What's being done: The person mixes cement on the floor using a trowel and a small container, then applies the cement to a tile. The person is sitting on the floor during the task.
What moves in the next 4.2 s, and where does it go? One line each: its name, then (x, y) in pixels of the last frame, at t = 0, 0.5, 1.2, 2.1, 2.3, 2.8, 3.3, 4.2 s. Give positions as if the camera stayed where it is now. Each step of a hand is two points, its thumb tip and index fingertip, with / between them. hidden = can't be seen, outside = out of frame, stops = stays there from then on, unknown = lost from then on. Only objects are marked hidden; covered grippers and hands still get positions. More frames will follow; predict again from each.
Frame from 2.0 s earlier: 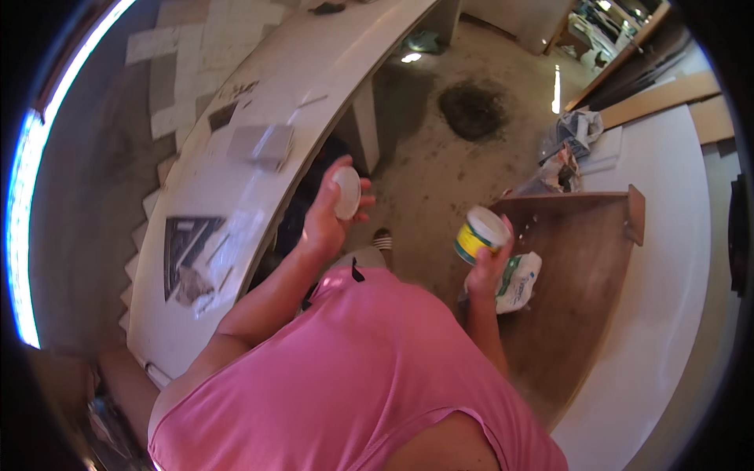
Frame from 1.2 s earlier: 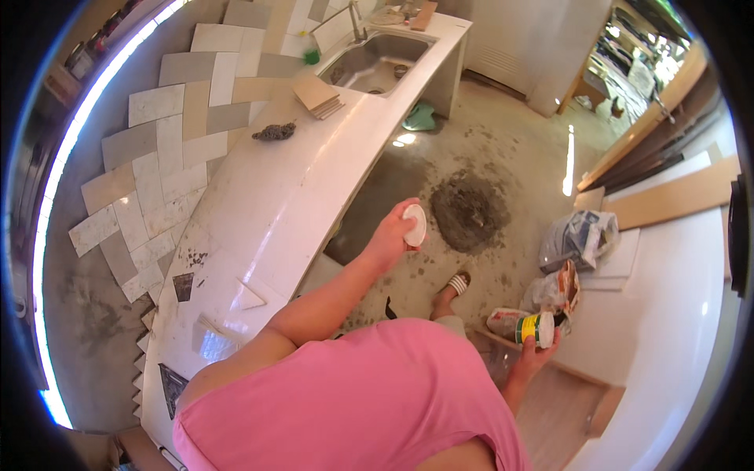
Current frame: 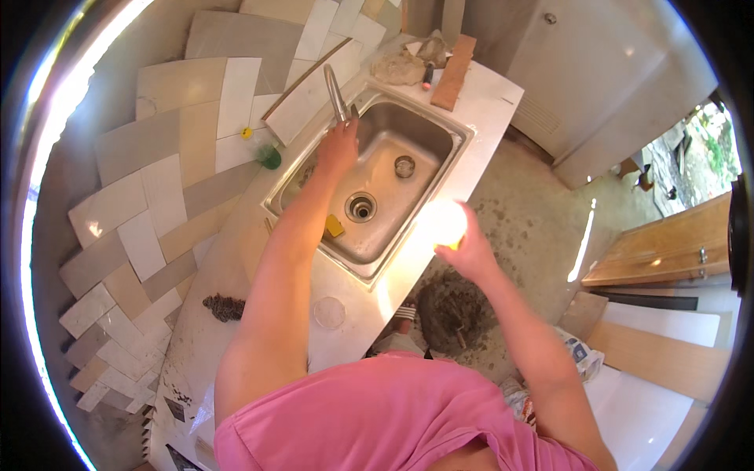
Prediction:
small plastic tub with yellow-green label: (444, 225) (360, 151) (352, 159) (359, 160) (360, 167) (358, 173) (359, 174) (362, 167)
metal faucet handle: (352, 117) (348, 119) (350, 115) (338, 118) (338, 117) (342, 115) (341, 115) (373, 119)
left hand: (353, 141)/(353, 121) (345, 130)/(349, 117) (340, 141)/(354, 145) (368, 180)/(350, 148) (368, 167)/(356, 156) (368, 186)/(350, 163) (368, 191)/(349, 163) (377, 189)/(350, 154)
right hand: (438, 249)/(457, 203) (360, 171)/(372, 136) (343, 152)/(356, 148) (343, 127)/(342, 122) (339, 127)/(344, 124) (344, 123)/(345, 122) (348, 121)/(345, 120) (540, 235)/(538, 242)

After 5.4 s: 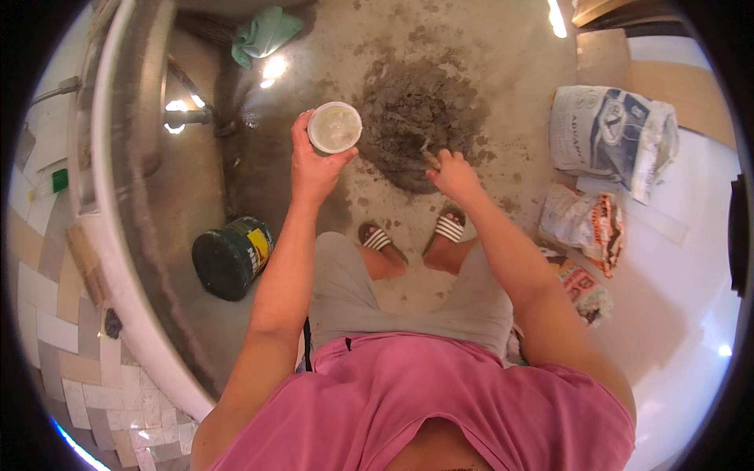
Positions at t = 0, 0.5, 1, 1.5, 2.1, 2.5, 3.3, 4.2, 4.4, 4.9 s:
small plastic tub with yellow-green label: (335, 128) (376, 118) (391, 115) (393, 119) (396, 115) (398, 118) (397, 101) (354, 97) (353, 98) (364, 106)
cement trowel: (424, 152) (428, 128) (429, 131) (432, 138) (415, 132) (420, 137) (430, 120) (422, 122) (436, 127) (435, 133)
left hand: (353, 149)/(312, 113) (382, 136)/(363, 104) (391, 132)/(380, 100) (392, 133)/(383, 101) (392, 132)/(388, 100) (392, 132)/(393, 102) (398, 122)/(387, 88) (364, 111)/(341, 89) (363, 112)/(339, 89) (373, 122)/(353, 93)
right hand: (432, 171)/(445, 162) (438, 146)/(439, 138) (435, 141)/(444, 140) (445, 140)/(452, 136) (418, 140)/(428, 138) (427, 143)/(438, 142) (431, 129)/(442, 130) (431, 132)/(437, 131) (452, 141)/(457, 136) (435, 144)/(448, 143)

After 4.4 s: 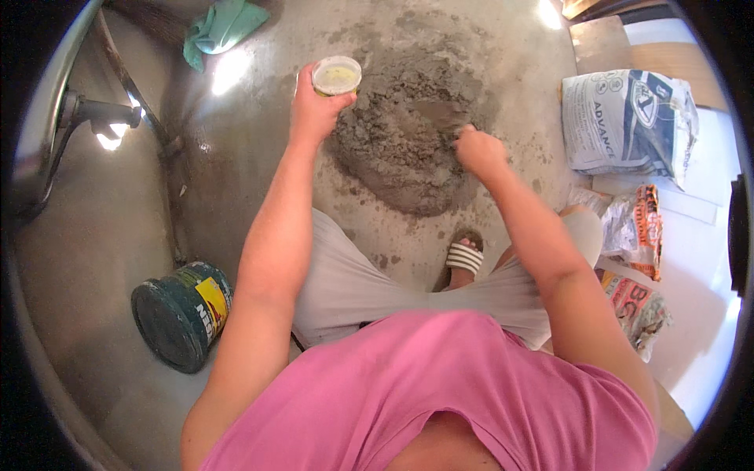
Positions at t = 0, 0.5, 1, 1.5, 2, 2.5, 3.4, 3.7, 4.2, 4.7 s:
small plastic tub with yellow-green label: (337, 78) (354, 86) (353, 90) (382, 98) (383, 107) (372, 112) (373, 109) (377, 111) (382, 110) (376, 100)
cement trowel: (449, 122) (444, 134) (433, 151) (446, 149) (425, 149) (433, 142) (437, 144) (423, 134) (431, 135) (448, 126)
left hand: (351, 98)/(317, 67) (367, 110)/(338, 70) (365, 114)/(339, 71) (383, 122)/(370, 78) (381, 130)/(372, 85) (369, 134)/(362, 91) (375, 132)/(365, 86) (375, 131)/(368, 86) (378, 134)/(375, 89) (377, 125)/(367, 79)
right hand: (466, 144)/(469, 138) (442, 150)/(456, 150) (437, 180)/(445, 177) (459, 175)/(465, 168) (434, 171)/(440, 170) (446, 161)/(449, 160) (453, 163)/(458, 163) (437, 154)/(440, 155) (447, 151)/(453, 151) (450, 144)/(460, 138)

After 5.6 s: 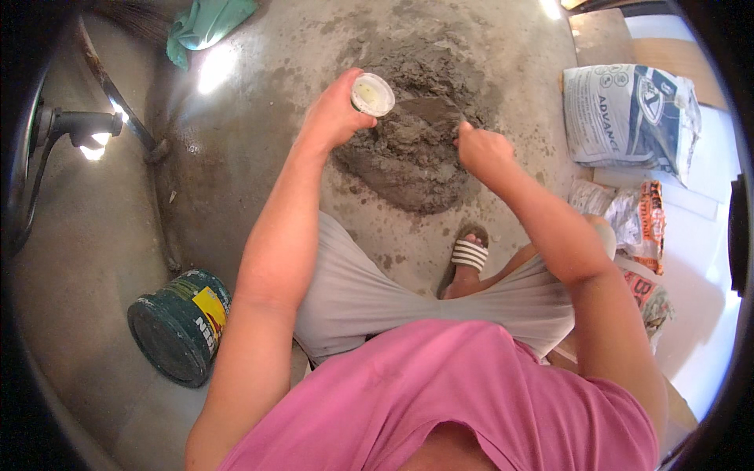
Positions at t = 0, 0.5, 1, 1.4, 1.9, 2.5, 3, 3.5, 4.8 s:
small plastic tub with yellow-green label: (371, 95) (389, 93) (384, 98) (389, 96) (363, 68) (364, 66) (337, 63) (350, 58) (363, 54)
cement trowel: (445, 117) (448, 128) (433, 138) (442, 129) (443, 128) (441, 134) (439, 139) (448, 124) (434, 145)
left hand: (374, 122)/(361, 74) (387, 119)/(380, 69) (380, 122)/(375, 73) (385, 122)/(377, 73) (374, 94)/(351, 51) (374, 92)/(348, 49) (353, 83)/(319, 49) (365, 80)/(334, 44) (379, 79)/(346, 40)
right hand: (464, 139)/(471, 140) (457, 144)/(466, 141) (441, 155)/(455, 152) (452, 145)/(467, 142) (446, 146)/(459, 142) (447, 160)/(454, 158) (450, 166)/(455, 161) (463, 152)/(472, 149) (448, 160)/(452, 158)

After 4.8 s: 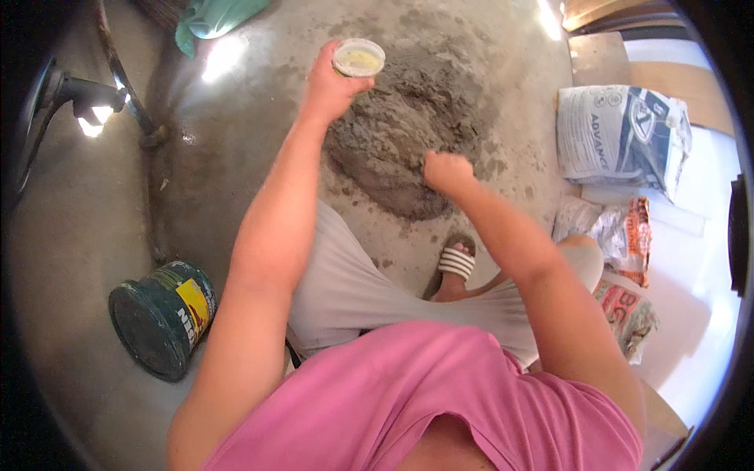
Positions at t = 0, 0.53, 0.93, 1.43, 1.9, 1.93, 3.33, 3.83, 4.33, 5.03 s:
small plastic tub with yellow-green label: (358, 59) (342, 64) (353, 58) (357, 70) (367, 61) (360, 62) (378, 55) (379, 57) (377, 62) (384, 67)
cement trowel: (422, 152) (463, 96) (435, 123) (438, 132) (442, 131) (441, 126) (435, 138) (423, 139) (428, 135) (430, 152)
left hand: (372, 83)/(343, 45) (357, 88)/(327, 49) (367, 83)/(337, 44) (372, 94)/(343, 50) (376, 85)/(347, 46) (372, 85)/(343, 46) (384, 77)/(354, 37) (387, 83)/(358, 38) (387, 84)/(358, 41) (396, 92)/(372, 42)
right hand: (434, 166)/(438, 165) (480, 108)/(482, 109) (447, 144)/(450, 141) (450, 152)/(458, 145) (454, 152)/(455, 140) (456, 145)/(457, 134) (446, 153)/(452, 151) (434, 168)/(440, 153) (440, 161)/(444, 145) (431, 173)/(435, 177)

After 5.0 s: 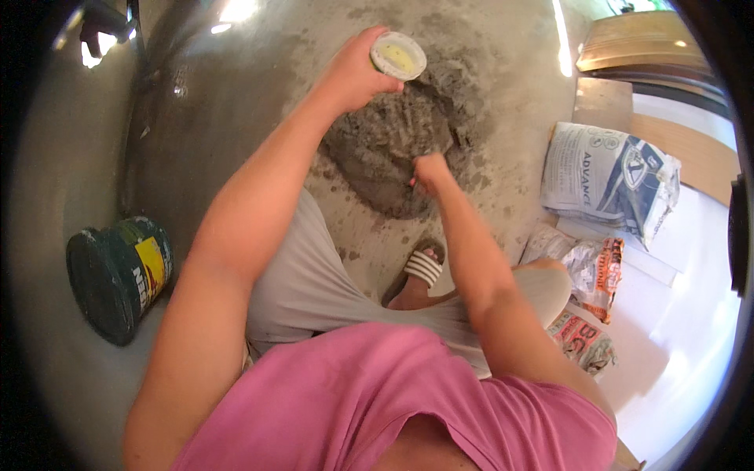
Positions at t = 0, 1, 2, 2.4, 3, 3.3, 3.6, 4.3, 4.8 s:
small plastic tub with yellow-green label: (397, 58) (385, 49) (403, 51) (362, 45) (364, 48) (370, 47) (377, 48) (378, 48) (368, 48)
cement trowel: (416, 153) (422, 144) (457, 142) (446, 168) (422, 164) (412, 163) (422, 158) (469, 143) (434, 139)
left hand: (403, 85)/(391, 31) (392, 75)/(374, 28) (405, 75)/(390, 27) (369, 74)/(349, 27) (364, 72)/(345, 28) (370, 72)/(352, 27) (379, 74)/(362, 29) (384, 72)/(367, 27) (368, 72)/(353, 28)
right hand: (413, 174)/(416, 179) (420, 175)/(433, 161) (485, 153)/(489, 151) (454, 171)/(462, 175) (419, 160)/(425, 173) (412, 159)/(414, 175) (430, 157)/(425, 174) (479, 145)/(470, 162) (426, 147)/(434, 165)

